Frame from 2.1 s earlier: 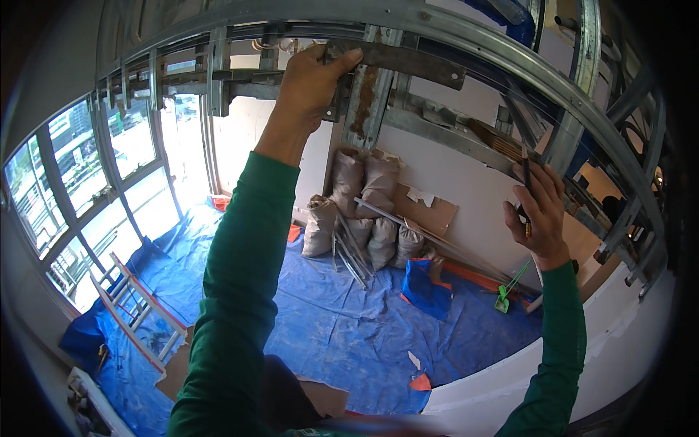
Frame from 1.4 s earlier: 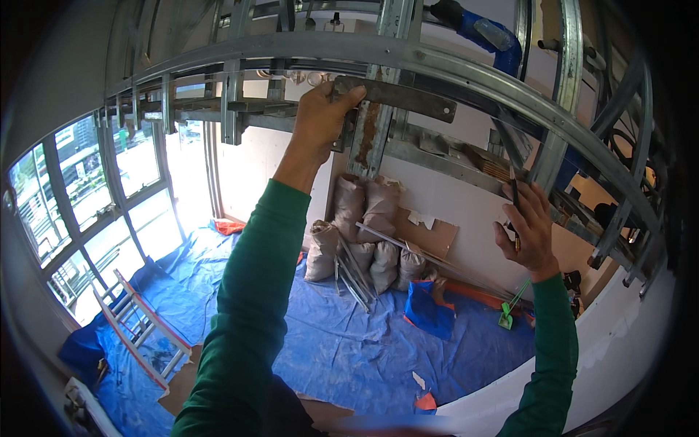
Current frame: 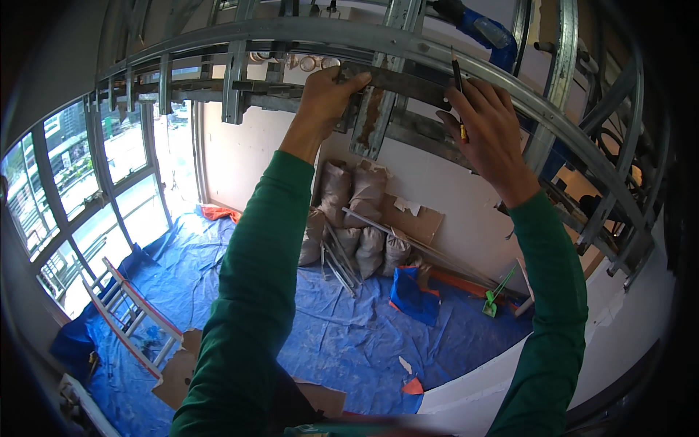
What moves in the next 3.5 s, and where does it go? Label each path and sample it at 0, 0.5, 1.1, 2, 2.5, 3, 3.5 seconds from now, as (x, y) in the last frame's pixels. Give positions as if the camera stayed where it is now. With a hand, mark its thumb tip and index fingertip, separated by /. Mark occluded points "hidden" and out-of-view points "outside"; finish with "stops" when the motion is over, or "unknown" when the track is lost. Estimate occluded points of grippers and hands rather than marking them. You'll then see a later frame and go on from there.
black pencil with yellow end: (459, 94) (461, 92) (467, 94) (417, 54) (419, 50) (432, 57) (418, 53)
right hand: (450, 115)/(453, 95) (451, 113)/(454, 93) (456, 115)/(459, 95) (408, 53)/(405, 55) (419, 49)/(420, 62) (421, 51)/(418, 60) (413, 48)/(410, 57)

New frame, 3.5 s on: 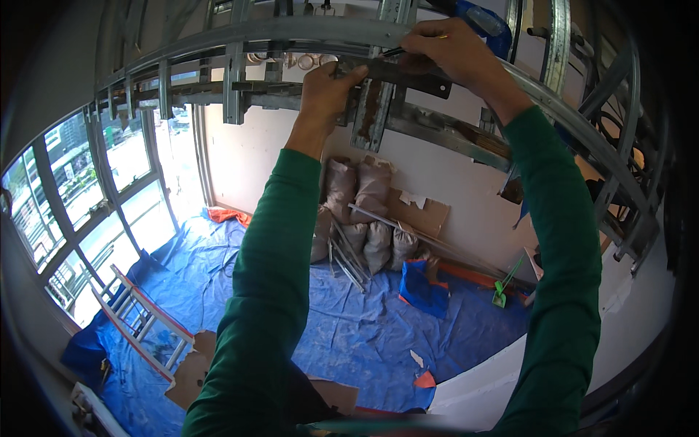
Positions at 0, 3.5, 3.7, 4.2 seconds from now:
dark metal L-shaped try square: (383, 72) (215, 211) (148, 273) (147, 436)
black pencil with yellow end: (413, 45) hidden hidden (490, 67)
left hand: (366, 72)/(357, 73) (172, 209)/(168, 215) (132, 271)/(132, 283) (123, 432)/outside

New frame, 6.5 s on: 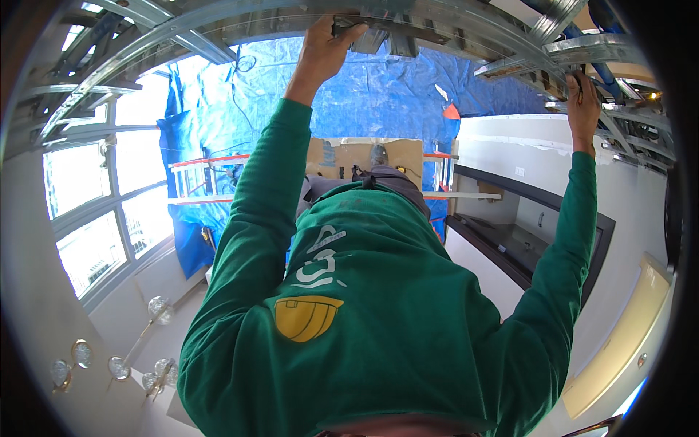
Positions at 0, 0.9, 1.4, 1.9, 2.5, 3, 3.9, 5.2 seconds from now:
dark metal L-shaped try square: (377, 24) (379, 25) (377, 23) (382, 21) (400, 23) (387, 21) (360, 18) (358, 19)
black pencil with yellow end: (579, 85) (578, 83) (577, 82) (582, 85) (584, 83) (584, 149) (415, 42) (406, 42)
left hand: (364, 28)/(355, 17) (379, 23)/(363, 10) (363, 29)/(354, 18) stops
right hand: (569, 76)/(576, 70) (576, 71)/(579, 63) (567, 74)/(575, 69) (571, 74)/(577, 69) (572, 73)/(579, 69) (580, 131)/(583, 110) (404, 45)/(399, 29) (414, 49)/(405, 34)

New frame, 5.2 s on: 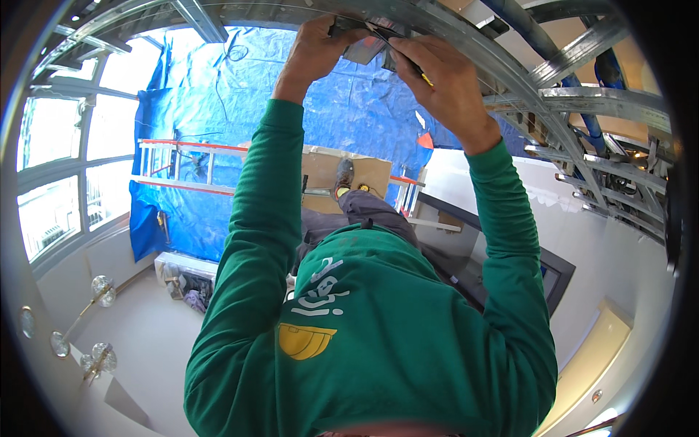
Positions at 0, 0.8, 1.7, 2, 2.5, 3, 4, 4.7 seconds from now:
dark metal L-shaped try square: (360, 26) (361, 26) (298, 146) (273, 219) (224, 97) (174, 106) (210, 32) (214, 16)
black pencil with yellow end: (404, 57) (417, 63) (494, 56) (492, 47) (492, 43) (511, 52) (510, 61) (506, 62)
left hand: (365, 33)/(363, 23) (366, 32)/(364, 22) (281, 154)/(284, 150) (263, 226)/(264, 229) (200, 109)/(198, 109) (159, 112)/(160, 111) (192, 42)/(194, 41) (203, 21)/(205, 15)
right hand: (410, 65)/(405, 48) (409, 66)/(404, 49) (476, 50)/(486, 32) (465, 40)/(477, 27) (469, 43)/(480, 30) (494, 40)/(500, 38) (499, 35)/(501, 41) (497, 36)/(495, 42)

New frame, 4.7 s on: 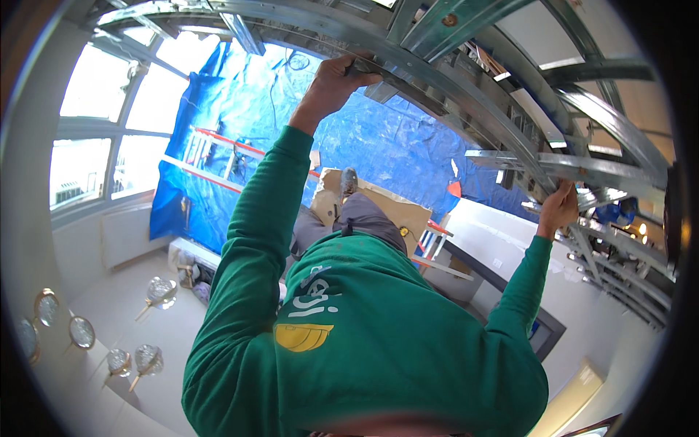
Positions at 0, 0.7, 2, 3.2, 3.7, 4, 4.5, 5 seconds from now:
dark metal L-shaped try square: (388, 78) (387, 79) (364, 61) (401, 75) (409, 78) (393, 76) (397, 75) (403, 78)
black pencil with yellow end: (567, 196) hidden hidden hidden (431, 187) (437, 135) (427, 108) (425, 115)
left hand: (379, 79)/(375, 68) (378, 81)/(374, 68) (382, 67)/(376, 64) (384, 75)/(380, 64) (389, 70)/(380, 67) (381, 69)/(377, 66) (383, 71)/(378, 65) (389, 75)/(390, 64)
right hand: (569, 180)/(564, 175) (571, 184)/(564, 184) (575, 173)/(579, 170) (514, 242)/(526, 231) (429, 188)/(427, 177) (436, 135)/(436, 121) (430, 113)/(415, 95) (427, 123)/(418, 109)

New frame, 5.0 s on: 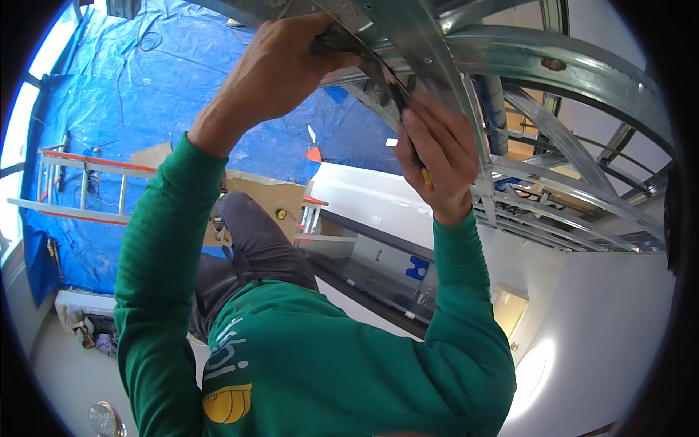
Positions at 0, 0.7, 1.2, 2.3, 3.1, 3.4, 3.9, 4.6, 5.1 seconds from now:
dark metal L-shaped try square: (366, 63) (346, 58) (343, 52) (186, 223) (72, 183) (57, 230) (68, 182) (97, 27) outside
black pencil with yellow end: (405, 122) (396, 99) (398, 99) (461, 97) (455, 91) (453, 95) (457, 104) (453, 112) (455, 114)
left hand: (347, 56)/(345, 39) (335, 57)/(333, 44) (332, 57)/(332, 44) (176, 237)/(175, 234) (61, 211)/(61, 202) (44, 257)/(45, 247) (49, 198)/(51, 190) (70, 36)/(70, 37) unknown
right hand: (399, 129)/(405, 116) (397, 131)/(405, 118) (404, 130)/(407, 126) (442, 83)/(452, 67) (427, 77)/(446, 66) (421, 78)/(443, 71) (426, 82)/(442, 75) (422, 88)/(444, 76) (428, 87)/(453, 77)

